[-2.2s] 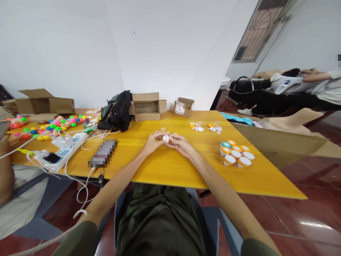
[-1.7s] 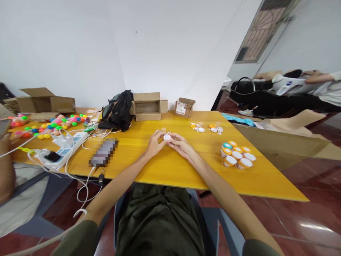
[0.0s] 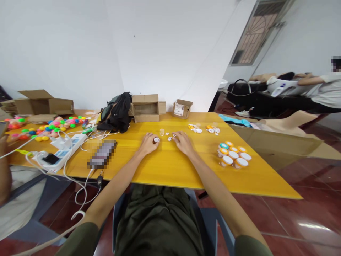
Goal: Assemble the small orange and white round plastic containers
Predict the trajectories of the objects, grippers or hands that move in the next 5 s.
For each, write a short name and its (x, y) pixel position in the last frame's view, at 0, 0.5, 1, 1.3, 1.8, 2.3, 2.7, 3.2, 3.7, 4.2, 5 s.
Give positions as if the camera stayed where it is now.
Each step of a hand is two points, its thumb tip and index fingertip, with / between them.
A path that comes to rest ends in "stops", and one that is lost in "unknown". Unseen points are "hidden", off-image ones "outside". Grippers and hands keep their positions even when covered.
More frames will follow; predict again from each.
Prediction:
small white plastic insert: (170, 139) (167, 140) (163, 140) (161, 138) (161, 137) (163, 138) (164, 137) stops
small white plastic piece: (174, 135) (173, 135) (172, 136) (174, 137) (166, 139) (166, 138) hidden hidden hidden hidden hidden
left hand: (158, 142)/(159, 142) (161, 144)/(164, 140) (163, 140)/(166, 140) (162, 137)/(165, 137) (161, 136)/(162, 135) (163, 138)/(166, 138) (165, 139)/(165, 137) (167, 143)/(165, 137) (168, 143)/(164, 138) stops
right hand: (172, 138)/(169, 136) (167, 140)/(165, 143) (170, 135)/(168, 137) (175, 139)/(171, 139) (165, 140)/(164, 142) (164, 140)/(164, 138) (164, 140)/(164, 139) (164, 137)/(165, 138) (164, 137)/(165, 139) (164, 138)/(165, 138) (163, 138)/(165, 141)

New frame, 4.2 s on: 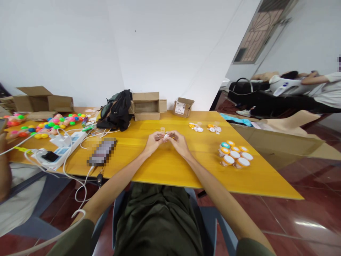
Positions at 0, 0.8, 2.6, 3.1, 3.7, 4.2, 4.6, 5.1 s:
small white plastic insert: (166, 137) (166, 137) (178, 132) (178, 133) (176, 133) (171, 135) stops
left hand: (169, 139)/(165, 137) (168, 140)/(164, 139) (167, 135)/(168, 136) (169, 133)/(173, 136) (171, 137)/(175, 134) (173, 138)/(168, 134) stops
right hand: (164, 137)/(165, 137) (164, 137)/(166, 140) (175, 131)/(176, 131) (175, 130)/(176, 131) (173, 133)/(172, 130) (170, 137)/(167, 133) stops

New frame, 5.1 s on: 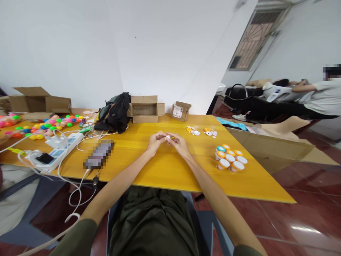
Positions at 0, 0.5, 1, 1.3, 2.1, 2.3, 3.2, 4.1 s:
orange and white round base: (154, 141) (154, 141) (154, 141) (154, 141) (154, 141) (154, 141) (154, 141) (161, 145)
small white plastic insert: (168, 137) (169, 138) (169, 138) (168, 139) (167, 138) (168, 137) (171, 137) (164, 143)
left hand: (169, 139)/(165, 137) (169, 139)/(166, 137) (170, 140)/(167, 137) (171, 140)/(167, 138) (170, 138)/(165, 138) (169, 137)/(165, 138) (157, 139)/(153, 135) (162, 149)/(163, 145)
right hand: (166, 140)/(164, 135) (166, 140)/(165, 136) (166, 141)/(163, 136) (165, 141)/(163, 137) (165, 141)/(163, 137) (165, 139)/(163, 137) (169, 136)/(170, 137) (161, 143)/(161, 144)

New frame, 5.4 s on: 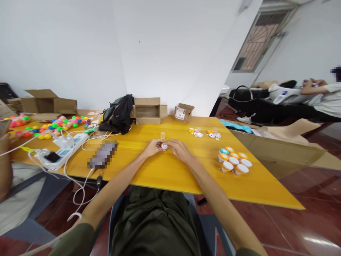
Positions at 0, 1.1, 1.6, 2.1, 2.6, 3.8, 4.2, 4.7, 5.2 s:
orange and white round base: (164, 146) (164, 147) (164, 146) (164, 147) (164, 146) (166, 141) stops
small white plastic insert: (165, 146) (165, 145) (165, 145) (165, 146) (165, 146) (165, 139) stops
left hand: (167, 152)/(166, 145) (167, 152)/(166, 145) (167, 152)/(165, 145) (166, 151)/(165, 146) (167, 151)/(165, 147) (169, 145)/(168, 139) stops
right hand: (167, 146)/(161, 148) (167, 145)/(162, 146) (166, 145)/(164, 146) (165, 145)/(165, 146) (165, 142)/(166, 146) (167, 138)/(165, 142) (167, 139)/(165, 144) stops

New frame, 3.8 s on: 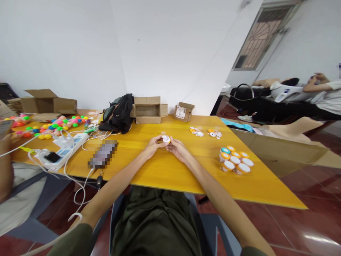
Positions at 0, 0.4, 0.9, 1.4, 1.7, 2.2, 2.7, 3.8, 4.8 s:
orange and white round base: (166, 140) (165, 139) (164, 139) (165, 139) (165, 139) (166, 139) (167, 141) (166, 139) (152, 133)
small white plastic insert: (165, 138) (164, 137) (163, 136) (163, 137) (163, 137) (164, 137) (166, 139) (165, 137) (153, 130)
left hand: (169, 145)/(168, 138) (169, 144)/(168, 138) (168, 142)/(166, 139) (168, 143)/(166, 139) (168, 142)/(167, 137) (169, 142)/(168, 138) (170, 145)/(170, 139) (169, 141)/(169, 138) (158, 133)/(155, 131)
right hand: (167, 137)/(166, 141) (167, 138)/(165, 143) (167, 140)/(165, 142) (166, 140)/(164, 145) (167, 140)/(165, 143) (168, 140)/(165, 143) (167, 135)/(167, 146) (167, 134)/(165, 143) (165, 136)/(164, 131)

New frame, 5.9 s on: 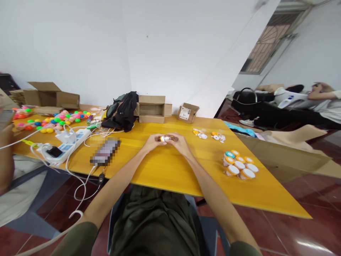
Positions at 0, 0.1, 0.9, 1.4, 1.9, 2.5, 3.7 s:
right hand: (165, 141)/(165, 137) (165, 141)/(165, 137) (165, 141)/(165, 140) (166, 137)/(170, 147) (166, 138)/(170, 145) (165, 139)/(168, 143) (165, 138)/(169, 145)

